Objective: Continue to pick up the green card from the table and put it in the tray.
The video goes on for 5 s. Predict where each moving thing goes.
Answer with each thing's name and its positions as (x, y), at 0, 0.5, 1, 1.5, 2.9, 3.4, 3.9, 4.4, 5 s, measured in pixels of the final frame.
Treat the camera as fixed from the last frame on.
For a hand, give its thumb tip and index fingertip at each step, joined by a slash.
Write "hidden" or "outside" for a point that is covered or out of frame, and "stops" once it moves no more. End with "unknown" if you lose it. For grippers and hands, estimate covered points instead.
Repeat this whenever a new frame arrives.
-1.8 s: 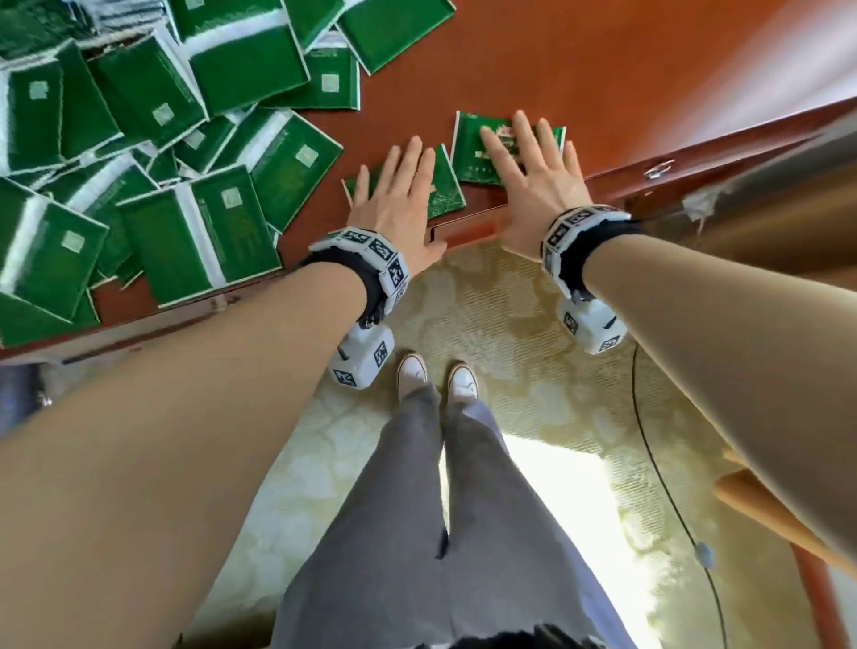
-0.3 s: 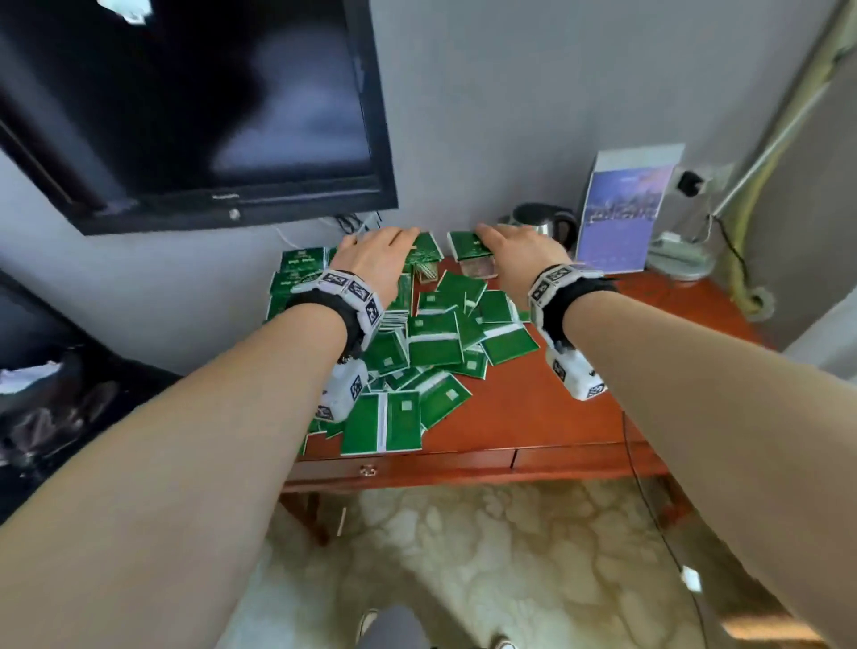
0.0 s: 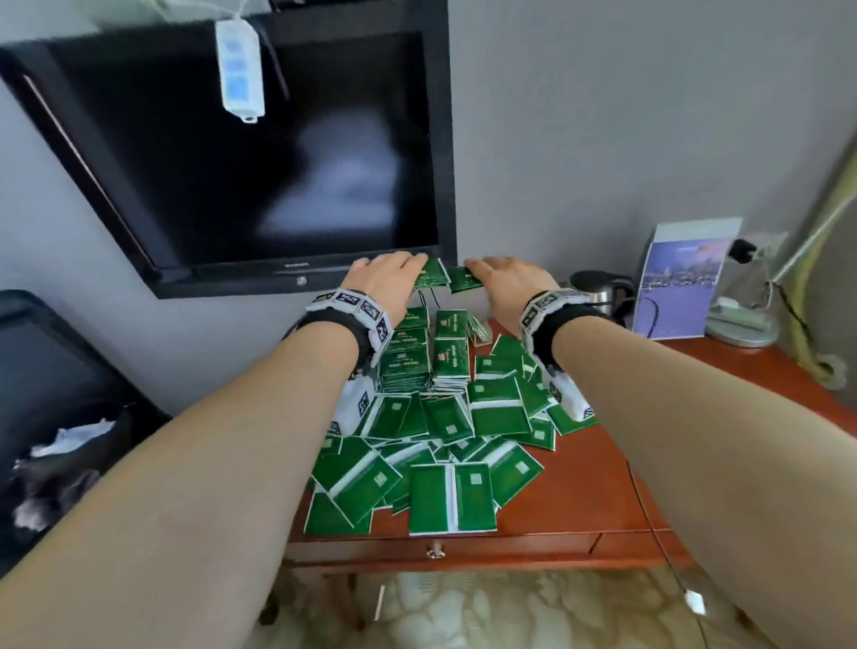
green card: (426, 273) (343, 274) (351, 333) (356, 374) stops
green card: (466, 278) (381, 268) (393, 326) (402, 367) (408, 363) stops
green card: (451, 498) (451, 498) (451, 498) (451, 498) (451, 498) (468, 507) (473, 499) (468, 477) (485, 473)
green card: (509, 468) (509, 468) (509, 468) (509, 468) (509, 468) (509, 465) (515, 462) (542, 471) (535, 476)
left hand: (389, 289)/(418, 247) (309, 291)/(341, 260) (335, 346)/(358, 320) (352, 379)/(375, 350) (473, 510)/(496, 473) (461, 512)/(488, 480) (481, 496)/(487, 467) (473, 458)/(458, 449) (481, 496)/(483, 467)
right hand: (499, 291)/(468, 254) (410, 281)/(389, 255) (421, 331)/(402, 315) (414, 368)/(400, 347) (522, 472)/(525, 461) (517, 479)/(533, 455) (531, 477)/(549, 472) (556, 485)/(566, 487) (555, 486)/(565, 465)

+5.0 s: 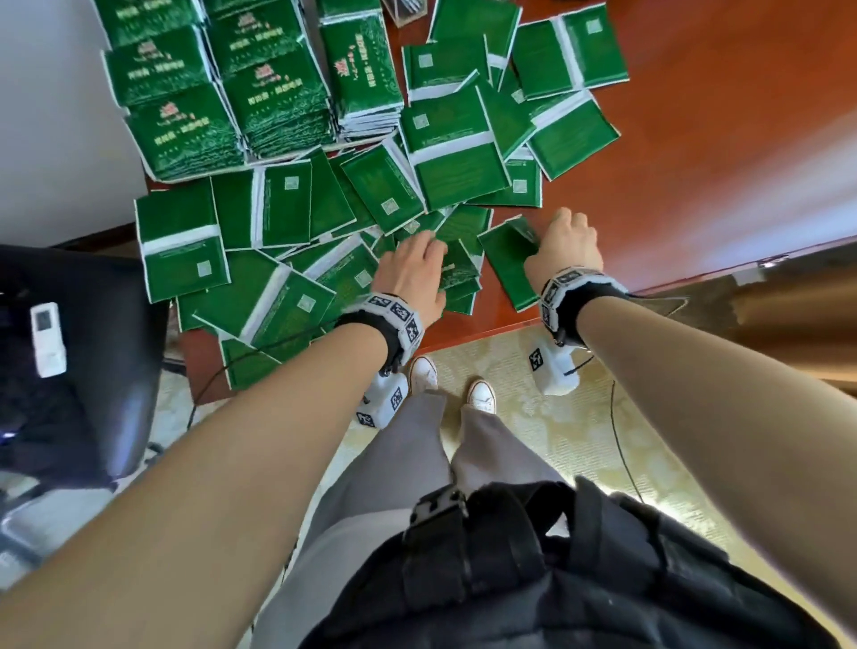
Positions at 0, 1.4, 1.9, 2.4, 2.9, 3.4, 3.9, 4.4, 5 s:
green card: (446, 268) (454, 294) (430, 226) (370, 53) (359, 39) (361, 57) (361, 55) (356, 67) (356, 67)
green card: (516, 258) (521, 289) (508, 230) (431, 19) outside outside outside stops
left hand: (442, 293)/(440, 252) (442, 316)/(452, 269) (395, 266)/(407, 210) (365, 106)/(339, 42) (380, 77)/(325, 8) (390, 53)/(335, 35) (396, 60)/(331, 31) (447, 93)/(429, 50) (480, 170)/(491, 177)
right hand: (539, 262)/(553, 229) (545, 308)/(508, 258) (545, 232)/(524, 222) (466, 9)/(420, 2) outside outside outside outside (611, 145)/(590, 161)

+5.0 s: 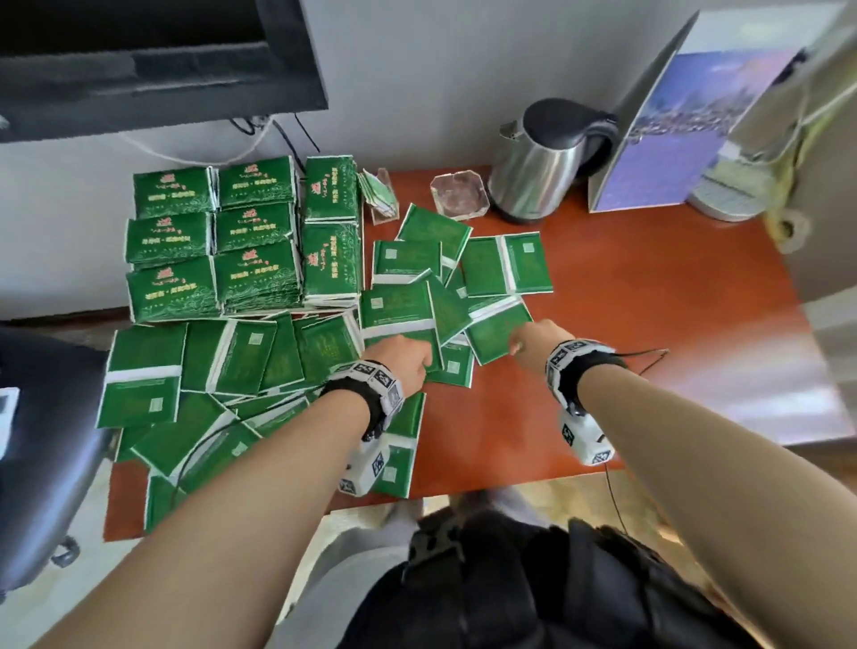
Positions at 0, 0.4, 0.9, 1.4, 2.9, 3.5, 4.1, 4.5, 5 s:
green card: hidden hidden hidden hidden (402, 355) (369, 396) (398, 458) (406, 451) (404, 469)
green card: (506, 264) (506, 264) (504, 260) (505, 259) (561, 381) (527, 435) (510, 454) (511, 461) (512, 471)
left hand: (414, 359)/(425, 361) (426, 316)/(438, 323) (438, 294)/(433, 270) (446, 295)/(444, 280) (412, 305)/(413, 284) (332, 402)/(324, 373) (371, 470)/(375, 431) (411, 492)/(397, 439) (406, 514)/(404, 454)
right hand: (527, 349)/(514, 355) (537, 322)/(531, 334) (519, 273)/(551, 263) (513, 278)/(534, 279) (589, 367)/(590, 368) (548, 408)/(548, 411) (521, 466)/(511, 418) (503, 491)/(506, 426) (512, 482)/(497, 434)

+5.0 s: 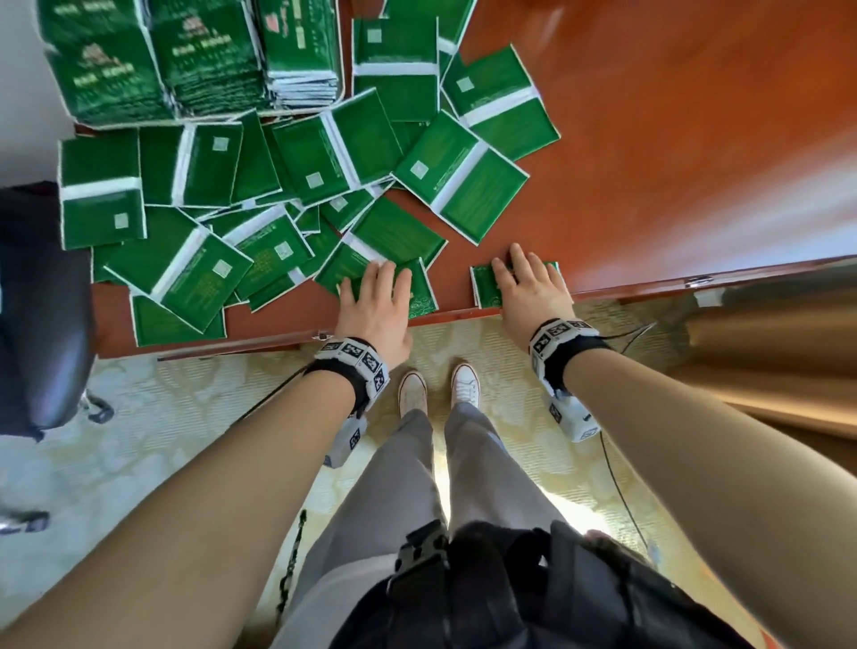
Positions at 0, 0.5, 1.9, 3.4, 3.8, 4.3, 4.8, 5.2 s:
green card: (399, 290) (405, 279) outside outside outside outside outside outside
green card: (516, 284) (502, 274) outside outside outside outside outside outside
left hand: (402, 336)/(399, 275) (383, 293)/(404, 262) outside outside outside outside (153, 75)/(182, 78) (244, 98)/(260, 118)
right hand: (514, 301)/(501, 253) (516, 295)/(499, 256) outside outside outside outside (283, 81)/(293, 92) (414, 141)/(428, 150)

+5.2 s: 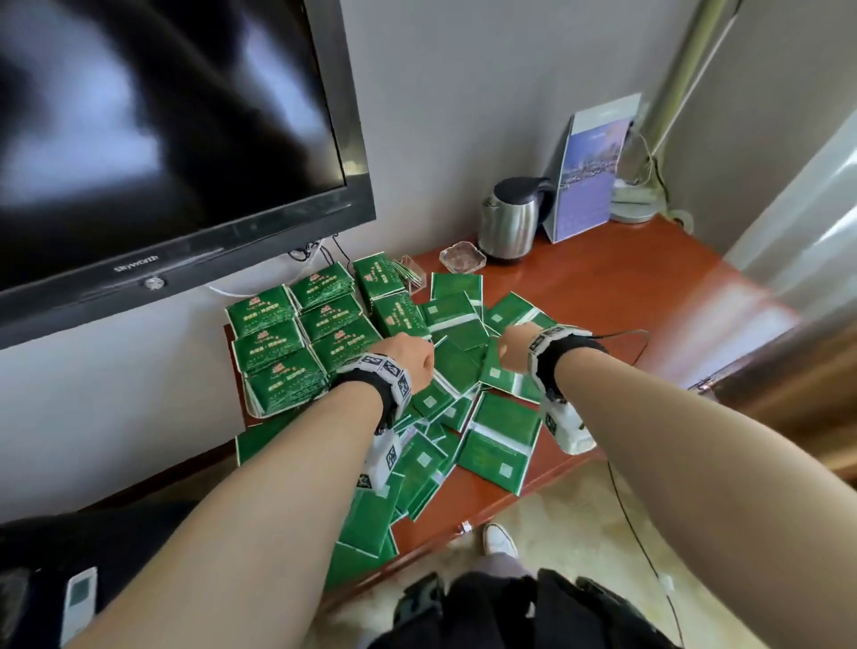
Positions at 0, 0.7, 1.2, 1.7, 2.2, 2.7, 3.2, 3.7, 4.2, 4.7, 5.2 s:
green card: (449, 377) (449, 377) (449, 377) (449, 377) (449, 377) (504, 401) (536, 395) (537, 412) (559, 448) (570, 434) (504, 328)
green card: (516, 317) (516, 317) (516, 317) (516, 329) (518, 329) (535, 320) (598, 344) (637, 365) (649, 394) (665, 400) (620, 285)
left hand: (427, 360)/(429, 369) (520, 322)/(524, 330) (505, 350)/(484, 349) (498, 372)/(465, 359) (496, 370)/(475, 366) (503, 357)/(486, 350) (538, 353)/(544, 347) (616, 417)/(575, 378) (608, 475)/(607, 414) (610, 446)/(613, 409) (550, 339)/(539, 318)
right hand: (512, 354)/(516, 357) (576, 315)/(579, 316) (553, 322)/(557, 329) (510, 325)/(507, 315) (513, 330)/(488, 303) (532, 306)/(514, 305) (606, 321)/(589, 326) (647, 402)/(620, 361) (665, 417)/(629, 383) (683, 418)/(644, 391) (638, 283)/(614, 287)

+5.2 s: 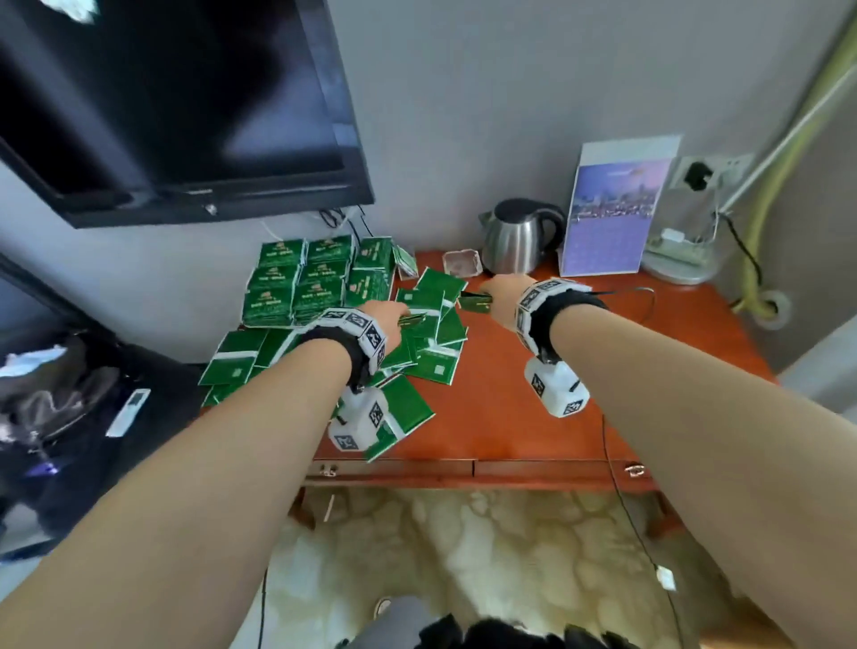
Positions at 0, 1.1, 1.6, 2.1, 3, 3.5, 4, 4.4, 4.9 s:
green card: (410, 318) (236, 261) (275, 277) stops
green card: (477, 302) (269, 256) (315, 272) (323, 275) stops
left hand: (387, 322)/(404, 308) (219, 258)/(242, 252) (263, 288)/(285, 261) (271, 291)/(294, 260) (274, 272)/(277, 281) (326, 326)/(318, 324) (415, 305)/(412, 306) (415, 296)/(412, 304) (423, 302)/(426, 296)
right hand: (498, 307)/(484, 306) (288, 252)/(279, 249) (328, 275)/(316, 257) (331, 285)/(321, 258) (324, 267)/(332, 274) (380, 320)/(393, 325) (494, 314)/(494, 298) (484, 305)/(485, 301) (469, 293)/(465, 292)

